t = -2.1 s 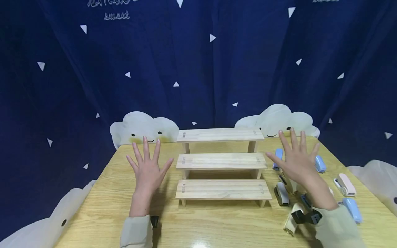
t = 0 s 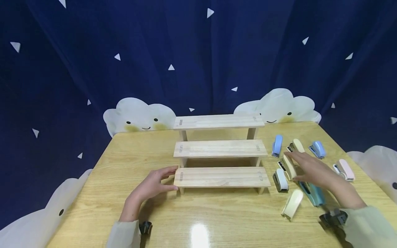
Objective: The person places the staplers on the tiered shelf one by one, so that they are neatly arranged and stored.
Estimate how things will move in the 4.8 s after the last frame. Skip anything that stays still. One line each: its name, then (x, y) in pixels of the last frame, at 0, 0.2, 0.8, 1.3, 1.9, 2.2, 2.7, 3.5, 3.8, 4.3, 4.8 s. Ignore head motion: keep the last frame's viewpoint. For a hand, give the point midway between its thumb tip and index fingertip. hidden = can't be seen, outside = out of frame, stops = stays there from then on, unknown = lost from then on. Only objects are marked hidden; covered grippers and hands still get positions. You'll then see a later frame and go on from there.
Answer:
cream mini stapler: (288, 167) (288, 167) (290, 163) (292, 154) (284, 145) (274, 138) (253, 129) (215, 121) (204, 119) (193, 115) (189, 115)
right hand: (290, 166) (289, 166) (292, 163) (297, 154) (289, 146) (281, 139) (258, 130) (218, 121) (206, 119) (195, 116) (190, 116)

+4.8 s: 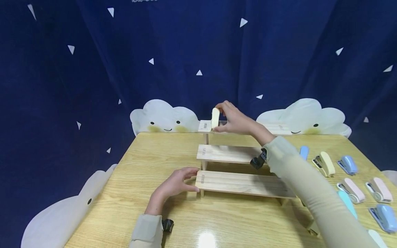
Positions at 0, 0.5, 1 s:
right hand: (216, 120) (215, 119) (237, 116)

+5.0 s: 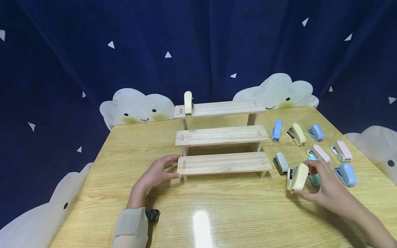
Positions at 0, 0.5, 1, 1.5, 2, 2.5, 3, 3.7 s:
cream mini stapler: (298, 177) (289, 162) (275, 140) (251, 117) (229, 106) (215, 103) (209, 103) (207, 103)
right hand: (301, 179) (296, 162) (277, 140) (254, 118) (232, 105) (217, 103) (209, 104) (208, 103)

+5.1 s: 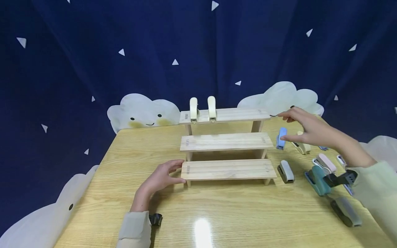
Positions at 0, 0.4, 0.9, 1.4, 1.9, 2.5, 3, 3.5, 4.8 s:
turquoise mini stapler: (319, 180) (319, 180) (319, 180) (319, 180) (319, 180) (320, 171) (313, 153) (290, 131) (235, 108)
right hand: (281, 128) (304, 149) (319, 172) (320, 178) (319, 178) (323, 170) (320, 153) (297, 131) (238, 108)

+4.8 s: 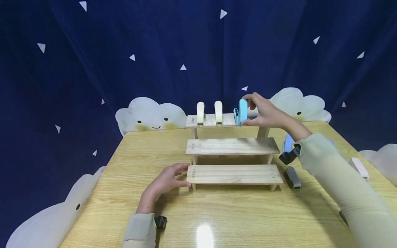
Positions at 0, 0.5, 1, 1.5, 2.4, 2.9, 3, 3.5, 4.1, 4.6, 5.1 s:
blue mini stapler: (288, 143) (288, 143) (288, 143) (288, 143) (288, 143) (288, 143) (288, 143) (288, 142) (286, 140) (288, 131) (289, 116)
right hand: (244, 112) (238, 112) (237, 111) (254, 108) (289, 127) (290, 138) (289, 139) (288, 142) (287, 141) (291, 130) (293, 116)

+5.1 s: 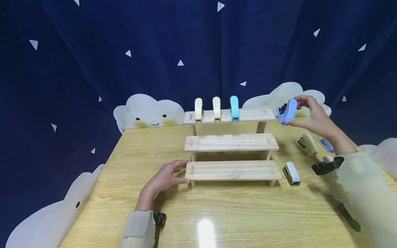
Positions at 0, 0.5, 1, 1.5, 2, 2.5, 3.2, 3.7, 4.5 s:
blue mini stapler: (288, 112) (272, 106) (259, 107) (254, 107) stops
right hand: (292, 111) (276, 106) (262, 107) (256, 108) (255, 107) (273, 107) (303, 128) (307, 139) (309, 143)

